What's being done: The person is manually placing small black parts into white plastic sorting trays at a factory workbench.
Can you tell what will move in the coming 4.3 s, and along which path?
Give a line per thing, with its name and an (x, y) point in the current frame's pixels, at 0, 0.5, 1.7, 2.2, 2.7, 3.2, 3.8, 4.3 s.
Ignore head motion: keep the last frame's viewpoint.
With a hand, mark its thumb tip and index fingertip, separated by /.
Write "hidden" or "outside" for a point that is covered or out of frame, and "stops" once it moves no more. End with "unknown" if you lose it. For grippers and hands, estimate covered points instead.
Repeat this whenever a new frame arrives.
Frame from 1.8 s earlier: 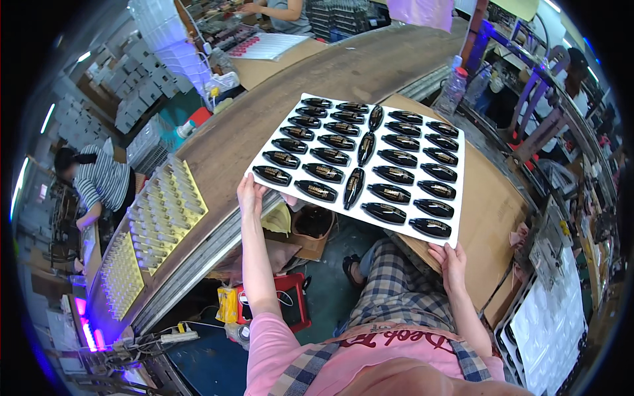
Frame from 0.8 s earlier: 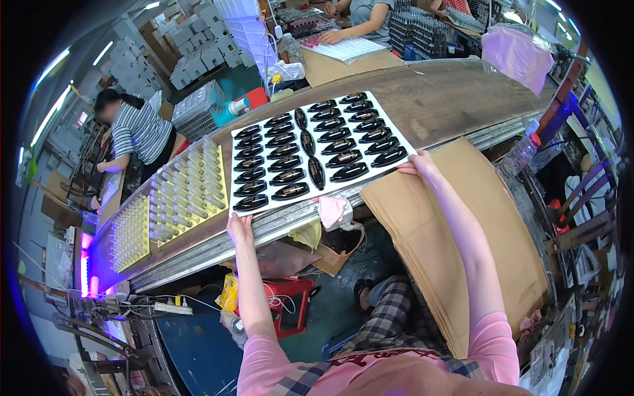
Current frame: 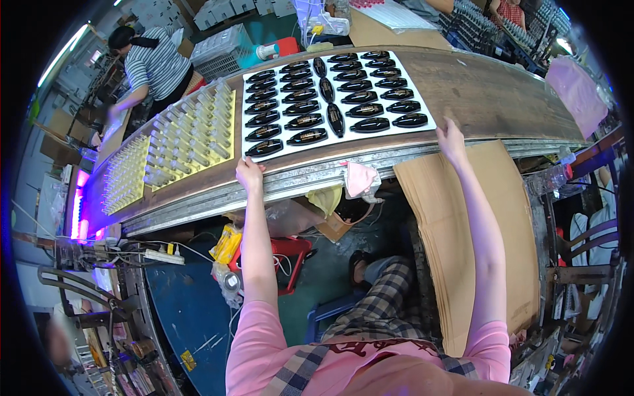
white tray filled with gold-printed black bottles: (329, 101) (325, 105) (263, 137) stops
empty white molded tray: (520, 385) (520, 385) (520, 385) outside outside outside (520, 276) (471, 324)
left hand: (247, 156)/(252, 160) (244, 157)/(246, 157) (382, 210)/(383, 197) outside/(473, 386) outside outside (363, 238)/(313, 208) (381, 258)/(387, 243)
right hand: (439, 129)/(445, 120) (449, 282)/(444, 274) (462, 369)/(464, 359) outside outside outside (420, 372)/(427, 356) (483, 387)/(488, 383)

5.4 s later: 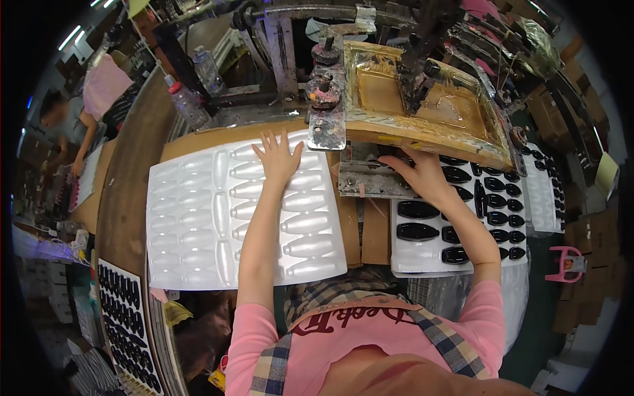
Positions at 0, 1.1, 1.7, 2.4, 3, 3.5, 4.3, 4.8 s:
glossy black bottle: (394, 154) hidden (376, 164) hidden hidden hidden hidden hidden
glossy black bottle: (417, 232) (417, 232) (417, 232) (417, 232) (412, 231) (425, 225) (460, 181) (425, 169)
left hand: (299, 145)/(282, 130) (295, 147)/(283, 134) (293, 145)/(284, 132) (294, 146)/(282, 133) (288, 151)/(286, 143) (288, 153)/(284, 143) (344, 119)/(351, 106) (298, 87)/(300, 74)
right hand: (387, 162)/(391, 144) (398, 151)/(391, 136) (385, 164)/(386, 145) (451, 200)/(455, 179) (418, 246)/(424, 226) (429, 242)/(438, 221) (449, 197)/(462, 170) (391, 162)/(398, 137)

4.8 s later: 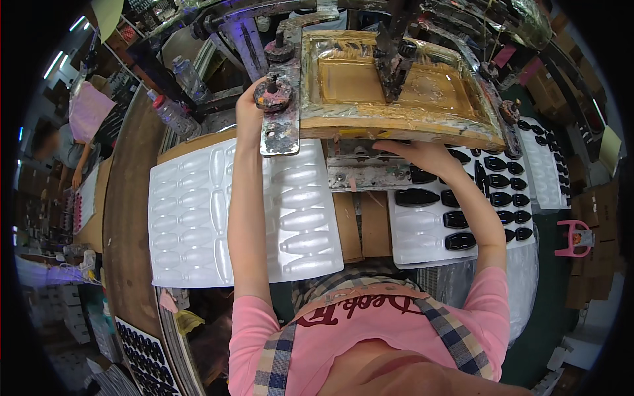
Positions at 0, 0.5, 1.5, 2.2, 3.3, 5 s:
glossy black bottle: hidden (278, 132) hidden hidden (290, 136) (290, 136)
glossy black bottle: (418, 154) (378, 147) hidden hidden hidden (277, 155)
glossy black bottle: (416, 197) (416, 197) (443, 180) (401, 147) (384, 146) (383, 147)
left hand: (274, 85)/(276, 71) (267, 133)/(266, 125) (260, 139)/(257, 132) (299, 86)/(301, 73) (300, 162)/(290, 152) (273, 163)/(268, 150)
right hand: (381, 151)/(386, 123) (418, 165)/(424, 141) (443, 199)/(452, 172) (400, 154)/(406, 128) (369, 157)/(375, 133) (367, 156)/(373, 139)

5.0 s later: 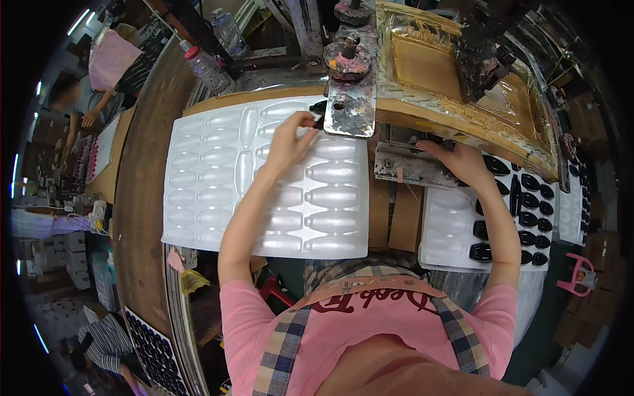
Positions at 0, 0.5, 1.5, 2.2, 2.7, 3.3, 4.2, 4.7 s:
glossy black bottle: (319, 124) (338, 194) (383, 239) (269, 268) (241, 255) hidden hidden hidden
glossy black bottle: (438, 142) (436, 139) hidden hidden hidden hidden (434, 124) (434, 124)
left hand: (314, 132)/(310, 118) (328, 234)/(339, 206) (361, 274)/(380, 248) (241, 271)/(250, 263) (246, 265)/(247, 262) (215, 233)/(217, 229) (231, 268)/(234, 266) (269, 264)/(273, 264)
right hand: (421, 147)/(427, 130) (432, 158)/(446, 123) (385, 269)/(409, 202) (351, 260)/(354, 211) (347, 247)/(343, 208) (352, 221)/(355, 186) (378, 199)/(383, 181) (399, 191)/(410, 176)

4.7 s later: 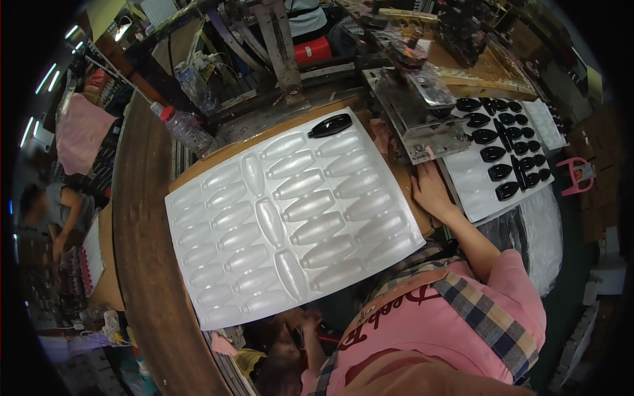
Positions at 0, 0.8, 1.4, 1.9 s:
pink wiping cloth: (293, 319) (415, 222) (398, 183) (375, 138)
left hand: (312, 311)/(315, 309) (409, 229)/(399, 205) (353, 193)/(349, 182) (321, 157)/(291, 136)
right hand: (416, 179)/(418, 162) (436, 202)/(431, 195) (392, 193)/(384, 182) (365, 149)/(356, 134)

